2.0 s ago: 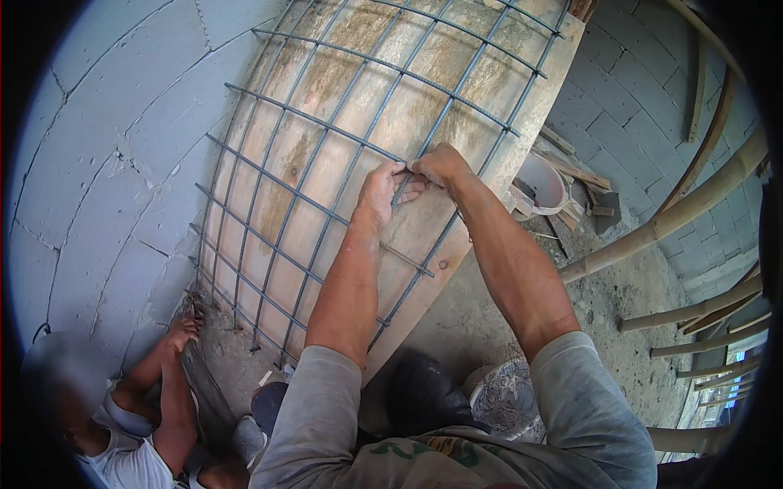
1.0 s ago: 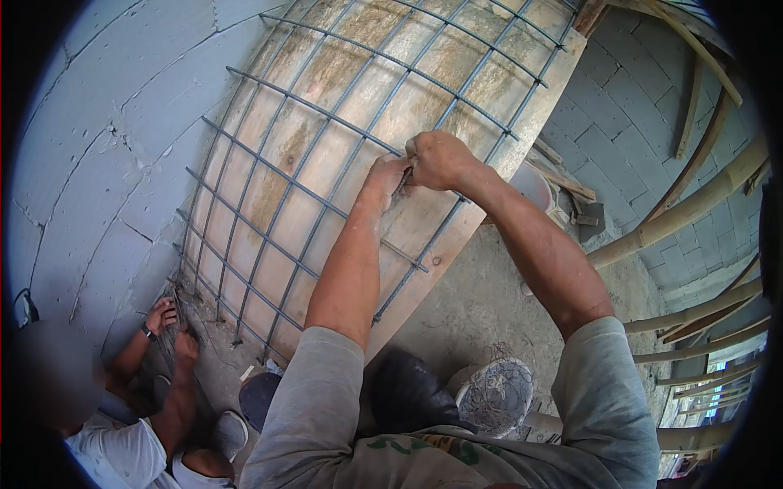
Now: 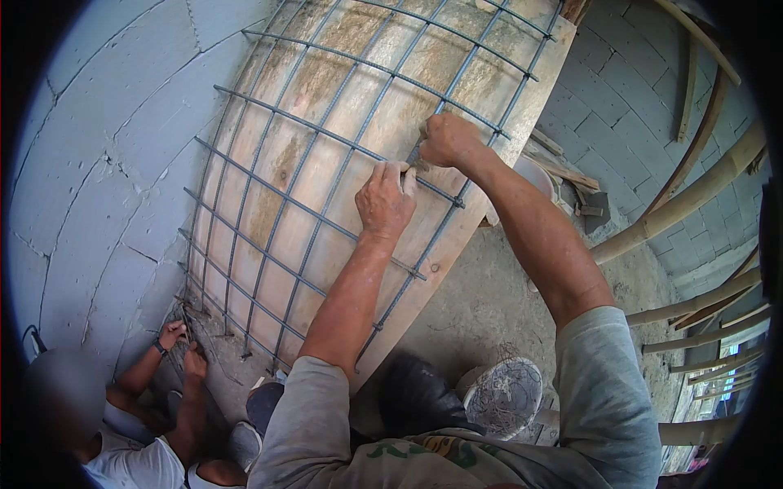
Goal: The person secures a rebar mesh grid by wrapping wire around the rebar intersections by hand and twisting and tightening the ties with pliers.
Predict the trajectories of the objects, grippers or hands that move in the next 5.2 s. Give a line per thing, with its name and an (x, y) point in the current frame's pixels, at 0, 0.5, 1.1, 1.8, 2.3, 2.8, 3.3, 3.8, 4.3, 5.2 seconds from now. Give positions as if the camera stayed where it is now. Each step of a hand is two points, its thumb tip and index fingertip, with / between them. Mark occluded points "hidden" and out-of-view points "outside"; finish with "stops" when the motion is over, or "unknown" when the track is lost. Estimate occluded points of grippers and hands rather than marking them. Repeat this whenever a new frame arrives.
metal pliers: hidden hidden hidden (354, 441) (342, 433) (327, 333) (409, 194) (411, 194) (396, 211) (393, 211)
thin tie wire: (412, 163) (399, 192) (434, 248) (434, 248) (434, 248) (434, 248) (409, 266) (381, 284) (384, 281) (364, 281)
left hand: (412, 173)/(403, 166) (398, 170)/(398, 166) (315, 231)/(315, 238) (283, 382)/(280, 382) (290, 374)/(289, 372) (304, 337)/(319, 347) (356, 178)/(362, 200) (397, 182)/(400, 191) (403, 175)/(403, 196) (430, 187)/(381, 203)
right hand: (433, 146)/(432, 136) (430, 197)/(434, 187) (430, 288)/(423, 295) (356, 444)/(356, 440) (347, 439)/(345, 429) (302, 356)/(314, 362) (397, 220)/(392, 232) (401, 193)/(395, 197) (389, 218)/(386, 234) (359, 237)/(356, 248)

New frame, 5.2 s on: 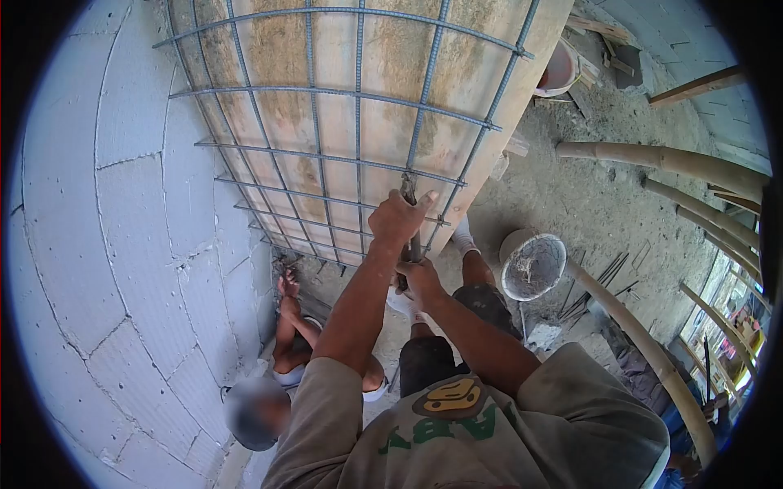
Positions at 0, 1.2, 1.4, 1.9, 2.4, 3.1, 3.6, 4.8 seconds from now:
metal pliers: (410, 226) (413, 216) (413, 220) (413, 224) (412, 224) (416, 239) (464, 221) hidden
thin tie wire: (407, 182) (404, 188) (403, 186) (400, 189) (400, 185) (381, 209) (368, 222) (384, 210)
left hand: (432, 196)/(399, 207) (430, 198)/(408, 201) (430, 194)/(405, 199) (418, 189)/(420, 193) (422, 190)/(388, 186) (387, 211)/(382, 213) (361, 239)/(360, 233) (400, 233)/(402, 228)
right hand: (395, 264)/(396, 267) (402, 259)/(399, 265) (401, 260)/(399, 269) (409, 263)/(402, 273) (400, 260)/(400, 267) (414, 275)/(418, 277) (454, 268)/(459, 258) unknown

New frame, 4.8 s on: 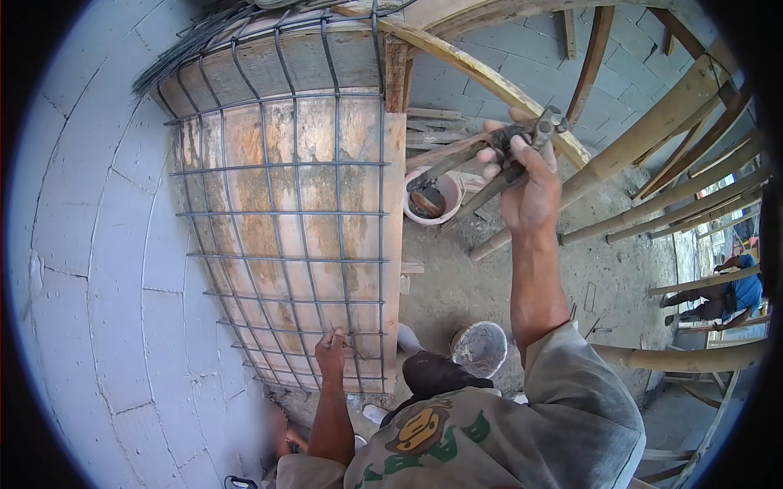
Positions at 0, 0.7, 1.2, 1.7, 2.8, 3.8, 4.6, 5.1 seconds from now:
metal pliers: (504, 153) (512, 107) (516, 175) stops
thin tie wire: (346, 341) (327, 355) (311, 397) (298, 423) (314, 445) (292, 438) (309, 435) (300, 441)
left hand: (340, 329)/(343, 328) (300, 348)/(308, 338) (282, 396)/(292, 382) (282, 410)/(294, 406) (320, 467)/(320, 456) (284, 450)/(280, 436) (298, 444)/(294, 439) (304, 455)/(313, 444)
right hand: (520, 140)/(514, 117) (510, 90)/(539, 89) (330, 401)/(324, 382) (303, 439)/(309, 438) (308, 436)/(318, 425) (306, 443)/(309, 434) (318, 436)/(318, 428) (299, 438)/(291, 428)

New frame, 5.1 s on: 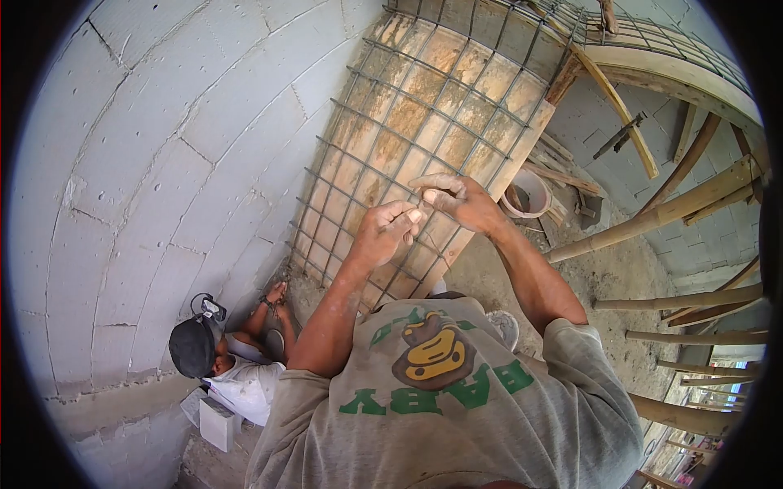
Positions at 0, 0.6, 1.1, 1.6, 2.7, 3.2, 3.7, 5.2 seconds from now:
thin tie wire: (420, 203) (411, 198) (416, 190) (417, 186) (419, 194) (417, 195) (414, 199) (425, 283)
left hand: (417, 213)/(422, 218) (406, 208)/(394, 205) (405, 186)/(417, 199) (410, 186)/(408, 168) (413, 203)/(414, 194) (411, 202)/(417, 195) (406, 208)/(411, 200) (410, 277)/(411, 273)
right hand: (426, 195)/(418, 191) (420, 195)/(426, 195) (431, 187)/(429, 181) (434, 183)/(430, 194) (434, 191)/(440, 211) (427, 205)/(431, 198) (426, 206)/(427, 199) (464, 302)/(457, 303)

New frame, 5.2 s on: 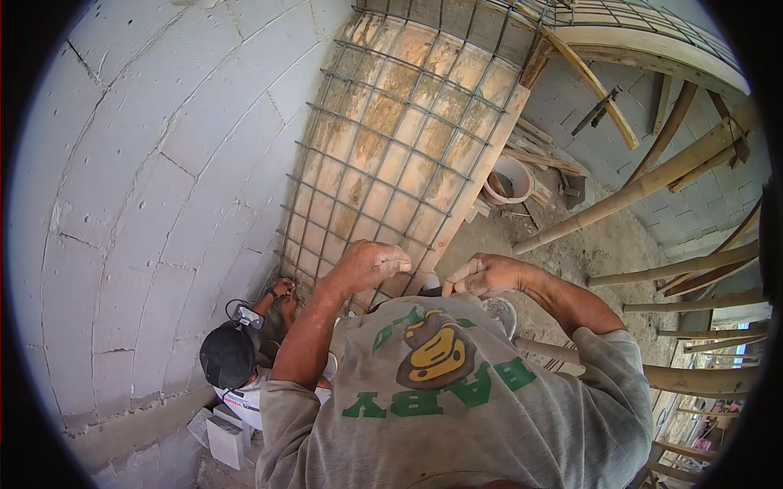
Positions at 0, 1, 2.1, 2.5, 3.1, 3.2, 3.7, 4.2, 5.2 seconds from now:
thin tie wire: (420, 271) (450, 198) (443, 178) (440, 171) (436, 167) (437, 165) (450, 168) stops
left hand: (404, 267)/(404, 263) (442, 194)/(444, 203) (435, 164)/(437, 172) (426, 154)/(430, 159) (427, 162)/(428, 164) (430, 160)/(430, 162) (452, 163)/(449, 163) (441, 164)/(439, 169) (444, 164)/(436, 167)
right hand: (461, 286)/(453, 289) (462, 198)/(457, 198) (450, 184)/(447, 185) (446, 174)/(443, 176) (443, 172)/(439, 172) (442, 171)/(438, 171) (442, 177)/(440, 181) (446, 161)/(445, 169) (451, 163)/(450, 167)

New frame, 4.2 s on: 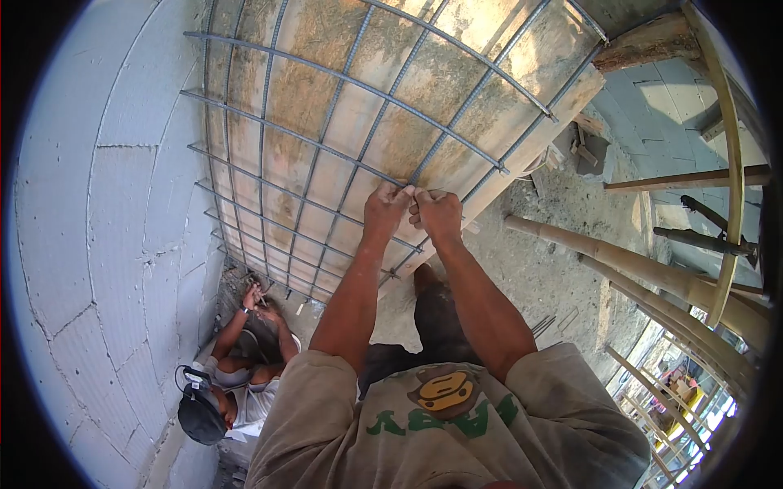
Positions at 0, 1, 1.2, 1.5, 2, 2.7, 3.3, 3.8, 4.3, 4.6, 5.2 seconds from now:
thin tie wire: (412, 191) (417, 188) (415, 187) (407, 189) (405, 186) (415, 194) (403, 203) (406, 186) (413, 190) (417, 195) (414, 222)
left hand: (410, 190)/(407, 191) (415, 186)/(401, 186) (416, 186)/(402, 187) (415, 188)/(401, 189) (403, 189)/(391, 179) (401, 187)/(402, 178) (394, 203)/(408, 186) (391, 197)/(401, 186) (397, 188)/(396, 193) (409, 185)/(413, 202) (406, 187)/(407, 201)
right hand: (417, 191)/(415, 204) (427, 188)/(425, 189) (420, 186)/(415, 190) (412, 184)/(411, 190) (414, 187)/(405, 184) (420, 216)/(427, 208) (404, 221)/(403, 216) (417, 187)/(419, 179) (428, 190)/(439, 191) (427, 196)/(439, 195) (525, 220)/(533, 211)

